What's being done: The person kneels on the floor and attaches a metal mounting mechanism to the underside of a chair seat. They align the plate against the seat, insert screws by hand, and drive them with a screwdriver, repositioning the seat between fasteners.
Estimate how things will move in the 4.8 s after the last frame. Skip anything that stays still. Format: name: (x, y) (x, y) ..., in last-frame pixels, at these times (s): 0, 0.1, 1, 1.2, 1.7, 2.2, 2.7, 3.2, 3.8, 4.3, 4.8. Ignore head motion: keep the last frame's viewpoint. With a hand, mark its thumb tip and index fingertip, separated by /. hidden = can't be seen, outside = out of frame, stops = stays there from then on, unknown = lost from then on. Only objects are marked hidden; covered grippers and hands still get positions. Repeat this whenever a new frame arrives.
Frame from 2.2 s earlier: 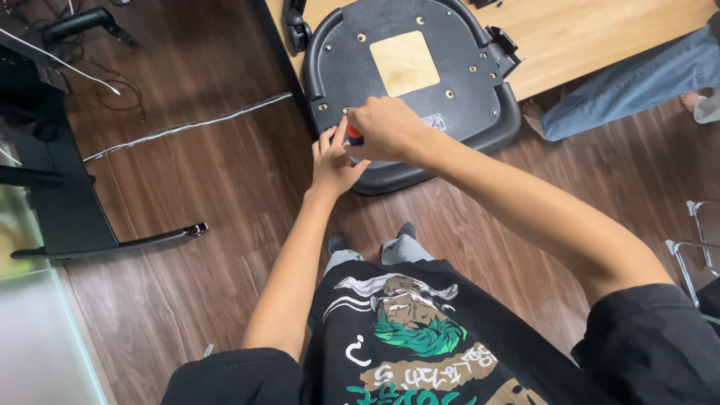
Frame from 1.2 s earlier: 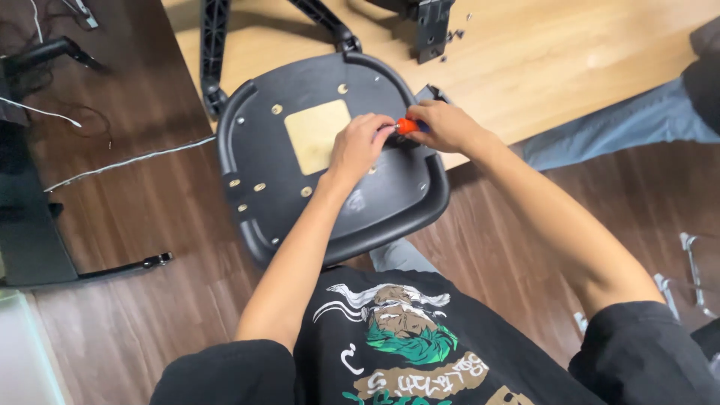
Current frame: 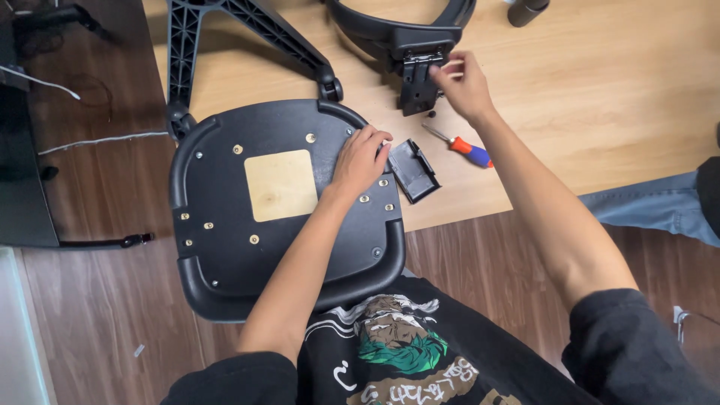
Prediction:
black chair seat: (286, 205) (286, 205) (286, 205) (286, 205) (286, 205) (286, 205) (286, 205) (286, 205) (243, 178) (252, 177) (270, 179)
black loop armrest with metal plate: (411, 34) (411, 31) (422, 46) (425, 59) (303, 170) (11, 359) (24, 358) (46, 275) (43, 244) (47, 240) (56, 245)
left hand: (388, 147)/(389, 140) (387, 145)/(388, 138) (379, 136)/(383, 127) (379, 134)/(383, 126) (294, 167)/(299, 163) (209, 224)/(184, 189) (130, 234)/(158, 226) (150, 208)/(168, 207) (177, 200)/(184, 196) (190, 201)/(191, 195) (197, 203)/(197, 198)
right hand: (430, 73)/(445, 62) (427, 56)/(447, 49) (473, 25)/(483, 36) (495, 13)/(507, 28) (399, 66)/(415, 71) (196, 165)/(223, 151) (142, 180)/(151, 176) (221, 169)/(196, 156) (213, 146)/(192, 141) (212, 142)/(197, 142) (214, 152)/(210, 150)

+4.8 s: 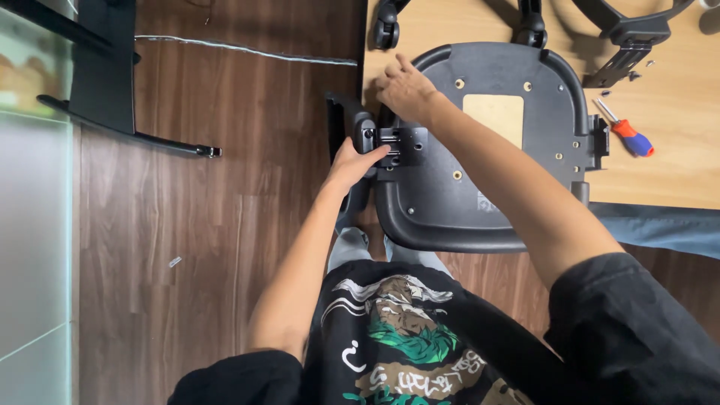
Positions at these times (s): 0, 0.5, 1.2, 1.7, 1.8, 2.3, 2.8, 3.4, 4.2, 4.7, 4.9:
black chair seat: (485, 144) (521, 157) (582, 183) (568, 175) (570, 173) (542, 165) (522, 154) (524, 164) (528, 169) (520, 192) (513, 189)
black loop armrest with metal plate: (359, 146) (393, 168) (442, 198) (427, 188) (430, 185) (414, 172) (413, 178) (386, 176) (486, 136) (531, 161) (524, 159)
left hand: (387, 149)/(377, 144) (420, 167)/(408, 150) (478, 189)/(467, 169) (459, 182)/(451, 168) (462, 180)/(455, 167) (444, 166)/(435, 156) (446, 170)/(437, 158) (418, 177)/(409, 167) (519, 174)/(494, 137) (568, 204)/(535, 157) (563, 203)/(529, 159)
right hand: (397, 102)/(388, 99) (442, 100)/(414, 95) (505, 110)/(486, 110) (487, 108)/(466, 109) (491, 106)/(467, 105) (563, 121)/(550, 97) (562, 136)/(598, 119) (551, 148)/(604, 122) (561, 152)/(615, 140) (548, 174)/(598, 175) (545, 171)/(582, 174)

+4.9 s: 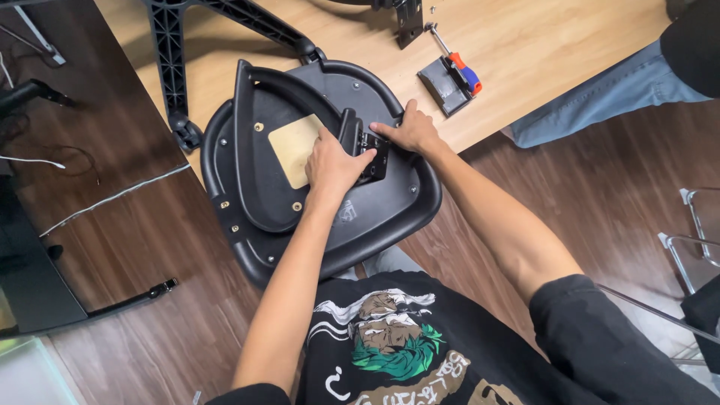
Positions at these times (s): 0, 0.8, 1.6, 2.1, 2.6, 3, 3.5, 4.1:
black chair seat: (318, 171) (339, 171) stops
black loop armrest with metal plate: (306, 144) (323, 123) (342, 118) stops
black loop armrest with metal plate: (399, 9) outside outside outside stops
small bunch of black screws: hidden hidden (457, 39) (457, 39) (443, 42) (442, 42) (439, 50) (439, 47)
left hand: (373, 154)/(329, 135) (383, 115)/(362, 84) (448, 75)/(435, 58) (443, 57)/(437, 46) (439, 65)/(431, 54) (440, 63)/(432, 51) (435, 66)/(426, 54) (441, 62)/(434, 49)
right hand: (371, 129)/(412, 109) (417, 42)/(445, 2) outside outside (459, 50)/(456, 39) (455, 43)/(448, 26) (453, 46)/(448, 36) (453, 55)/(448, 45)

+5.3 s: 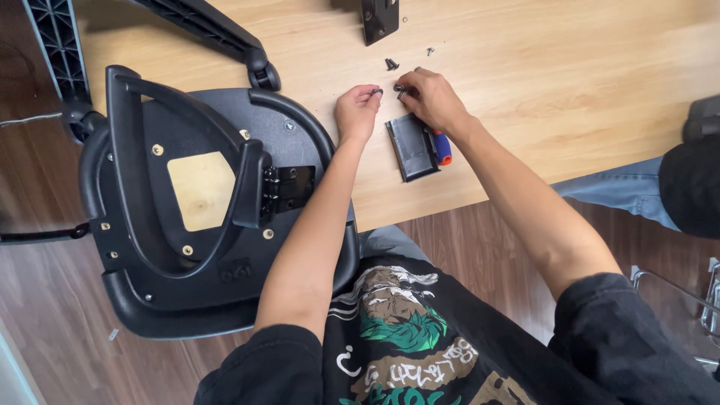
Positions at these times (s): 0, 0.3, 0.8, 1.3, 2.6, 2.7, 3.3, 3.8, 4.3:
small bunch of black screws: (376, 92) (373, 95) (372, 96) (372, 96) (405, 73) (400, 71) (377, 79) (226, 102) (202, 163)
left hand: (380, 94)/(378, 88) (365, 88)/(376, 90) (364, 87)/(374, 88) (367, 87)/(375, 87) (410, 75)/(404, 73) (405, 68)/(401, 70) (367, 49)/(385, 47) (263, 78)/(266, 58) (242, 153)/(240, 142)
right hand: (404, 98)/(400, 85) (407, 74)/(401, 61) (402, 73)/(405, 68) (425, 55)/(421, 42) (442, 73)/(441, 64) (447, 62)/(445, 54) (381, 57)/(371, 53) (257, 95)/(251, 79) (231, 126)/(227, 120)

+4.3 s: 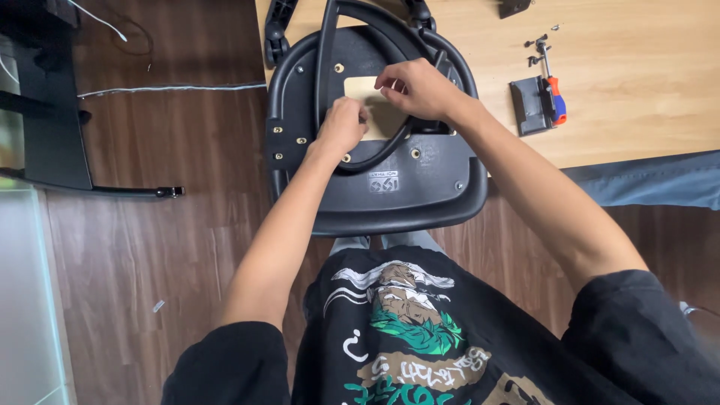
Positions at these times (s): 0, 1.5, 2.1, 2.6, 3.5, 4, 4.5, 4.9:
black loop armrest with metal plate: (388, 81) (388, 81) (402, 84) (369, 93) (265, 153) (277, 154) (281, 155) (290, 154)
left hand: (364, 126)/(364, 117) (352, 117)/(361, 101) (374, 100)/(378, 88) (439, 105)/(410, 74) (298, 135)/(292, 140) (302, 141)/(283, 132) (311, 146)/(282, 129) (314, 148)/(290, 131)
right hand: (384, 90)/(379, 86) (392, 82)/(385, 76) (443, 51)/(452, 40) (417, 52)/(419, 63) (314, 109)/(290, 106) (335, 105)/(315, 104) (334, 103)/(326, 103) (383, 74)/(378, 76)

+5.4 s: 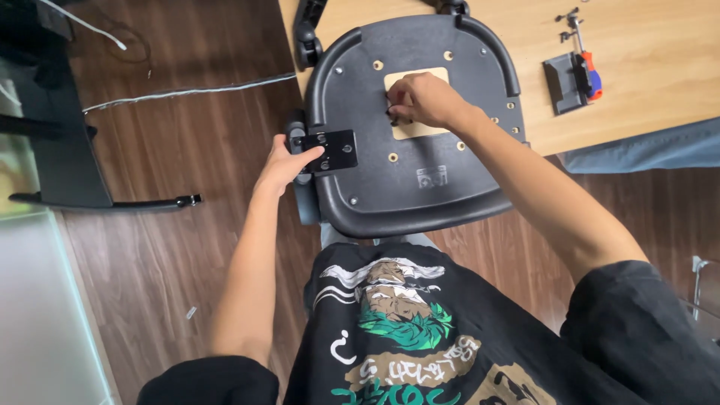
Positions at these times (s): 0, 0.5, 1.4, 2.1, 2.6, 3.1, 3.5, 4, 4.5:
black screw: (391, 113) (324, 127) (325, 137) (328, 135) (325, 132) (320, 133) (323, 131) stops
right hand: (394, 113)/(394, 100) (331, 134)/(321, 125) (327, 139)/(320, 130) (325, 135)/(331, 131) (322, 133)/(328, 131) (321, 138)/(316, 131) (321, 131)/(330, 126) (323, 133)/(333, 128) (328, 136)/(335, 129)

